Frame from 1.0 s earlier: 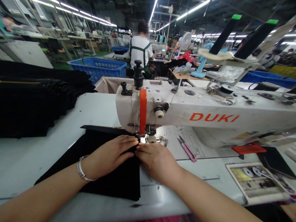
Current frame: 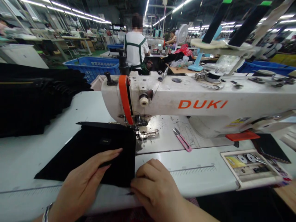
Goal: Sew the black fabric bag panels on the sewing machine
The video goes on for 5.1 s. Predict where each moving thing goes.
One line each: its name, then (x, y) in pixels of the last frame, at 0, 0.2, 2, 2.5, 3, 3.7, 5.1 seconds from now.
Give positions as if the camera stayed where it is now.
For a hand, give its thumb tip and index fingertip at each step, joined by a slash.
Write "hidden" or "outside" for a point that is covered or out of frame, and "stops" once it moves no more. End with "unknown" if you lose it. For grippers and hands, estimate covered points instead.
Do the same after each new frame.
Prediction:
black zippered fabric bag panel: (95, 154) (95, 154) hidden hidden (96, 145) (99, 128) (97, 179)
left hand: (108, 166)/(118, 152) (108, 170)/(124, 159) unknown

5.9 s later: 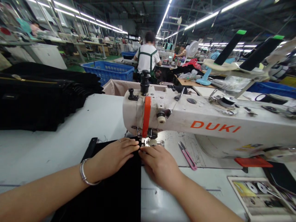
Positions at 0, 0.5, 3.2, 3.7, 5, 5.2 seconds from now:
black zippered fabric bag panel: (106, 188) (107, 188) (106, 181) (106, 183) (115, 142) (116, 137)
left hand: (132, 153)/(140, 149) (121, 159)/(137, 164) outside/(125, 209) outside (127, 174)/(138, 178) (130, 169)/(140, 171)
right hand: (144, 159)/(138, 155) (150, 183)/(139, 179) outside outside (138, 183)/(134, 179) (139, 176)/(135, 172)

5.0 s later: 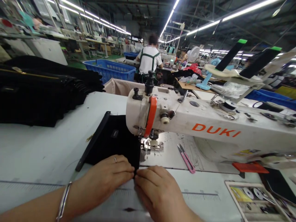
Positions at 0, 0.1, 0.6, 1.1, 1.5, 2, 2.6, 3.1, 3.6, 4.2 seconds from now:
black zippered fabric bag panel: (115, 141) (116, 136) (118, 123) (118, 118) (117, 118) (97, 171) (97, 176) (94, 173) (107, 147) (110, 130)
left hand: (125, 174)/(136, 179) (128, 170)/(138, 172) (135, 144)/(139, 150) (134, 137)/(140, 142) (132, 134)/(141, 138) (125, 163)/(140, 155) (127, 157)/(139, 148) (124, 206)/(138, 188) (128, 178)/(138, 168) (133, 153)/(140, 148)
right hand: (136, 184)/(132, 179) (137, 176)/(134, 173) (144, 156)/(139, 150) (144, 155)/(140, 150) (149, 151)/(147, 153) (153, 149)/(152, 148) (141, 167)/(138, 167) (141, 200)/(145, 209) (142, 169)/(136, 170) (145, 153)/(141, 153)

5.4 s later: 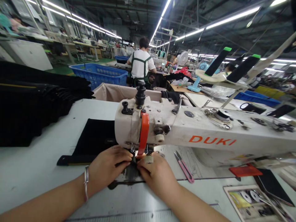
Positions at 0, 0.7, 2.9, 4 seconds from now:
black zippered fabric bag panel: (19, 108) (19, 108) (19, 108) (53, 198)
left hand: (130, 159)/(133, 161) (130, 155)/(132, 156) (8, 134)/(3, 132) (84, 216)/(93, 207)
right hand: (140, 166)/(137, 169) (141, 160)/(139, 164) unknown

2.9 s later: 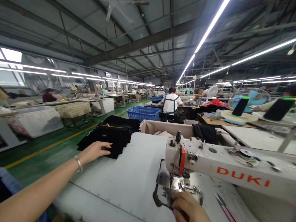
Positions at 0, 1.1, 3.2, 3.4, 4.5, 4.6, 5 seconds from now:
black zippered fabric bag panel: (105, 137) (116, 201) outside outside (129, 197) (130, 200) (132, 197)
left hand: (114, 150)/(111, 148) (142, 218)/(146, 216) (133, 221)/(131, 210) unknown

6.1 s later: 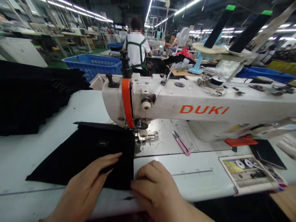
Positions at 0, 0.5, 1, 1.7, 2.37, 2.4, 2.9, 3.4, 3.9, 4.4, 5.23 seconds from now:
black zippered fabric bag panel: (90, 155) (92, 156) (93, 152) (96, 145) (96, 144) (95, 144) (95, 144) (96, 128) (96, 117) (97, 136) (98, 178)
left hand: (107, 172)/(117, 158) (107, 182)/(130, 168) (121, 175)/(138, 167) (117, 174)/(133, 173) (120, 176)/(133, 176) (120, 177)/(133, 176) (121, 176)/(133, 178) (124, 154)/(132, 155) (124, 130)/(132, 134) unknown
right hand: (132, 191)/(130, 186) (130, 193)/(130, 192) (130, 184)/(134, 191) (134, 181)/(131, 182) (136, 179)/(133, 183) (136, 180)/(133, 183) (135, 179)/(130, 177) (135, 163)/(131, 157) (138, 149)/(135, 141) (148, 141)/(145, 142) (139, 155)/(129, 152)

